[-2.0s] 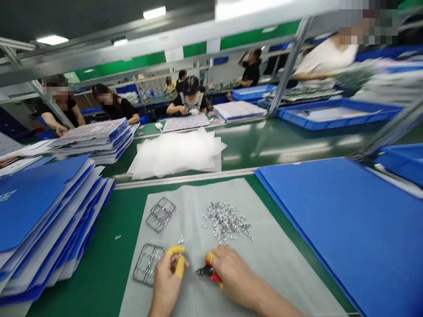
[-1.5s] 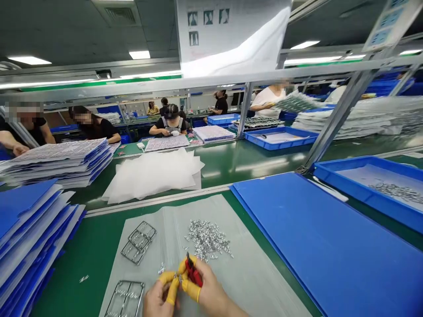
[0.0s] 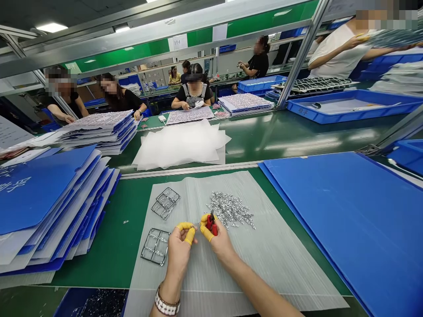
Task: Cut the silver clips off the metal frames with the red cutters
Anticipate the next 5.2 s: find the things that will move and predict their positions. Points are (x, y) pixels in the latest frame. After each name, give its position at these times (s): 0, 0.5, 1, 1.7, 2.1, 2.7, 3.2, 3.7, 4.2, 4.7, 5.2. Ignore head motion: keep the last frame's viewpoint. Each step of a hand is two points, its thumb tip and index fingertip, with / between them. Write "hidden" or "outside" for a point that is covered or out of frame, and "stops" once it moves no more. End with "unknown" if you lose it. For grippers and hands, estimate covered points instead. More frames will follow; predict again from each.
red cutters: (211, 224) (206, 224) (205, 224) (209, 232) (215, 231) (216, 235) (217, 236) (229, 225) (234, 225) (201, 220) (183, 226)
small silver clip: (196, 228) (195, 223) (195, 222) (197, 223) (199, 227) (202, 233) (203, 234) (222, 225) hidden hidden hidden
left hand: (195, 227)/(193, 226) (194, 223)/(191, 222) (194, 223)/(192, 222) (198, 224)/(197, 224) (198, 228)/(197, 227) (200, 233)/(201, 231) (201, 235)/(203, 234) (208, 226)/(207, 224) (181, 226)/(185, 225) (175, 234)/(180, 237) (177, 259)/(185, 257)
right hand: (200, 225)/(203, 220) (195, 223)/(198, 218) (195, 224)/(198, 218) (206, 229)/(201, 222) (218, 233)/(212, 228) (224, 237)/(216, 231) (226, 238)/(219, 236) (230, 227)/(224, 220) (232, 227)/(226, 219) (203, 225)/(202, 225) (189, 226)/(181, 226)

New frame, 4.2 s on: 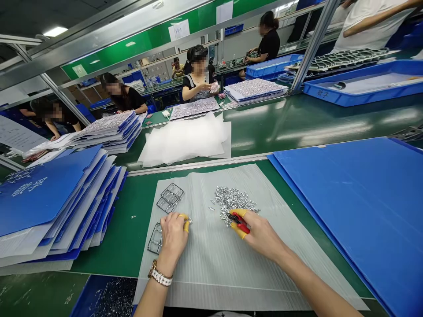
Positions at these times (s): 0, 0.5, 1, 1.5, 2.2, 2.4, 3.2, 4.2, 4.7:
red cutters: (238, 221) (204, 216) (187, 221) (189, 220) (204, 237) (214, 224) (215, 221) (208, 223) (208, 225)
small silver clip: hidden hidden hidden hidden hidden hidden (194, 234) (197, 224) (194, 224)
left hand: (185, 221)/(189, 220) (179, 229)/(184, 232) (181, 252)/(189, 251) (185, 246)/(191, 248) (182, 248)/(192, 250) (182, 249)/(193, 250) (192, 236)/(191, 231) (196, 224)/(194, 222) (194, 225)/(193, 223)
right hand: (236, 222)/(230, 214) (207, 220)/(205, 220) (193, 221)/(185, 221) (193, 218)/(187, 218) (211, 232)/(205, 229) (219, 230)/(211, 229) (211, 228)/(206, 220) (197, 226)/(199, 213) (204, 228)/(202, 220)

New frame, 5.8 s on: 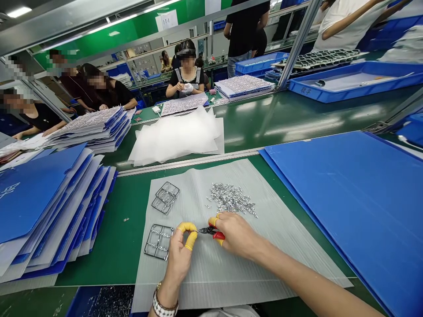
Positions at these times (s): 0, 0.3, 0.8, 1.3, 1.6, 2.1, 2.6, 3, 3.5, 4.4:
red cutters: (213, 232) (217, 224) (214, 224) (212, 220) (214, 216) (225, 211) (212, 214) (215, 217) (217, 229) (219, 232)
small silver clip: (198, 232) (197, 228) (198, 227) (202, 224) (204, 223) hidden hidden hidden hidden hidden
small silver clip: hidden hidden hidden hidden hidden (202, 219) (203, 223) (205, 225) (206, 228) (205, 231)
left hand: (196, 231)/(196, 228) (197, 229)/(195, 225) (197, 227)/(195, 225) (202, 226)/(199, 225) (200, 224)/(197, 222) (201, 219)/(200, 219) (206, 225)/(205, 224) (204, 227)/(204, 225) (204, 229)/(203, 226) (204, 232)/(204, 229)
right hand: (221, 233)/(214, 229) (214, 231)/(212, 229) (211, 232)/(209, 230) (204, 226)/(201, 218) (207, 221)/(205, 215) (223, 215)/(220, 209) (204, 220)/(207, 219) (208, 225)/(209, 223) (225, 232)/(218, 229) (230, 235)/(223, 233)

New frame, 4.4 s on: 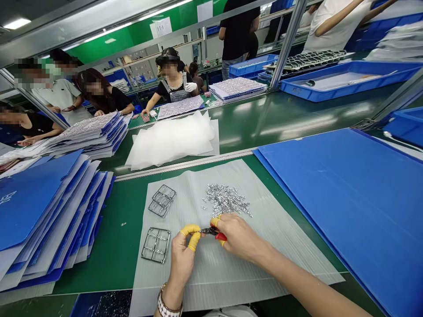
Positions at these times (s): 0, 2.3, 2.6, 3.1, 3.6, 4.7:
red cutters: (214, 232) (182, 180) (175, 188) (185, 189) (180, 256) (179, 233)
metal frame with silver clips: (164, 195) (165, 194) (156, 195) (166, 198) (165, 227) (167, 234)
left hand: (198, 233)/(199, 230) (153, 246)/(153, 230) (155, 241)/(157, 225) (155, 233)/(156, 218) (144, 220)/(163, 208) (148, 226)/(171, 210)
right hand: (225, 235)/(218, 233) (175, 184)/(179, 181) (165, 188)/(170, 185) (175, 190)/(179, 186) (179, 236)/(176, 241) (180, 234)/(181, 224)

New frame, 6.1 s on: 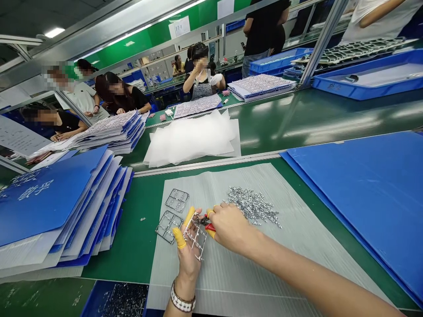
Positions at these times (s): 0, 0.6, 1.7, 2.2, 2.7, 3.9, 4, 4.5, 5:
red cutters: (208, 223) (214, 229) (210, 229) (213, 234) (205, 238) (202, 223) (203, 220) (199, 232) (198, 235)
metal frame with silver clips: (194, 235) (192, 232) (194, 232) (193, 231) (193, 231) (205, 246) (202, 241) (192, 233) (192, 234)
left hand: (175, 225)/(194, 210) (169, 221)/(192, 209) (173, 225)/(192, 209) (171, 223)/(191, 208) (172, 223)/(190, 207) (186, 218)/(207, 222) (187, 219)/(203, 220) (177, 220)/(193, 211) (178, 223)/(191, 212)
right hand: (208, 226)/(213, 220) (216, 230)/(219, 224) (215, 232)/(218, 226) (216, 237)/(219, 230) (213, 240)/(214, 235) (213, 227)/(209, 224) (210, 224)/(209, 220) (199, 237)/(204, 230) (200, 240)/(205, 233)

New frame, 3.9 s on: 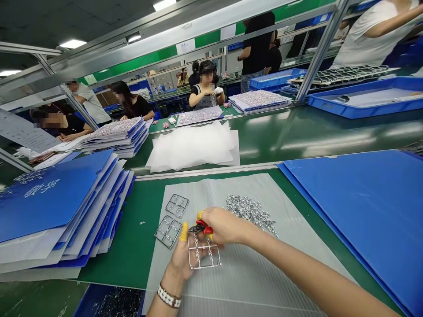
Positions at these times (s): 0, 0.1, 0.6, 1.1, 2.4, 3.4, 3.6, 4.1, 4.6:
red cutters: (202, 227) (203, 224) (198, 236) (198, 239) (205, 227) (207, 235) (205, 239) (201, 243) (201, 242)
metal frame with silver clips: (204, 249) (201, 245) (191, 237) (192, 237) (195, 238) (192, 236) (190, 233) stops
left hand: (187, 221)/(206, 226) (187, 222)/(203, 224) (177, 223)/(193, 215) (178, 226)/(191, 216) (179, 223)/(194, 215) (176, 224)/(193, 216) (171, 222)/(188, 212) (175, 223)/(192, 215) (175, 224)/(191, 215)
right hand: (212, 231)/(208, 228) (209, 228)/(208, 225) (198, 240)/(203, 234) (199, 243)/(204, 237) (207, 232)/(213, 229) (211, 239)/(215, 236) (208, 244)/(213, 236) (205, 248)/(209, 240) (206, 248)/(209, 240)

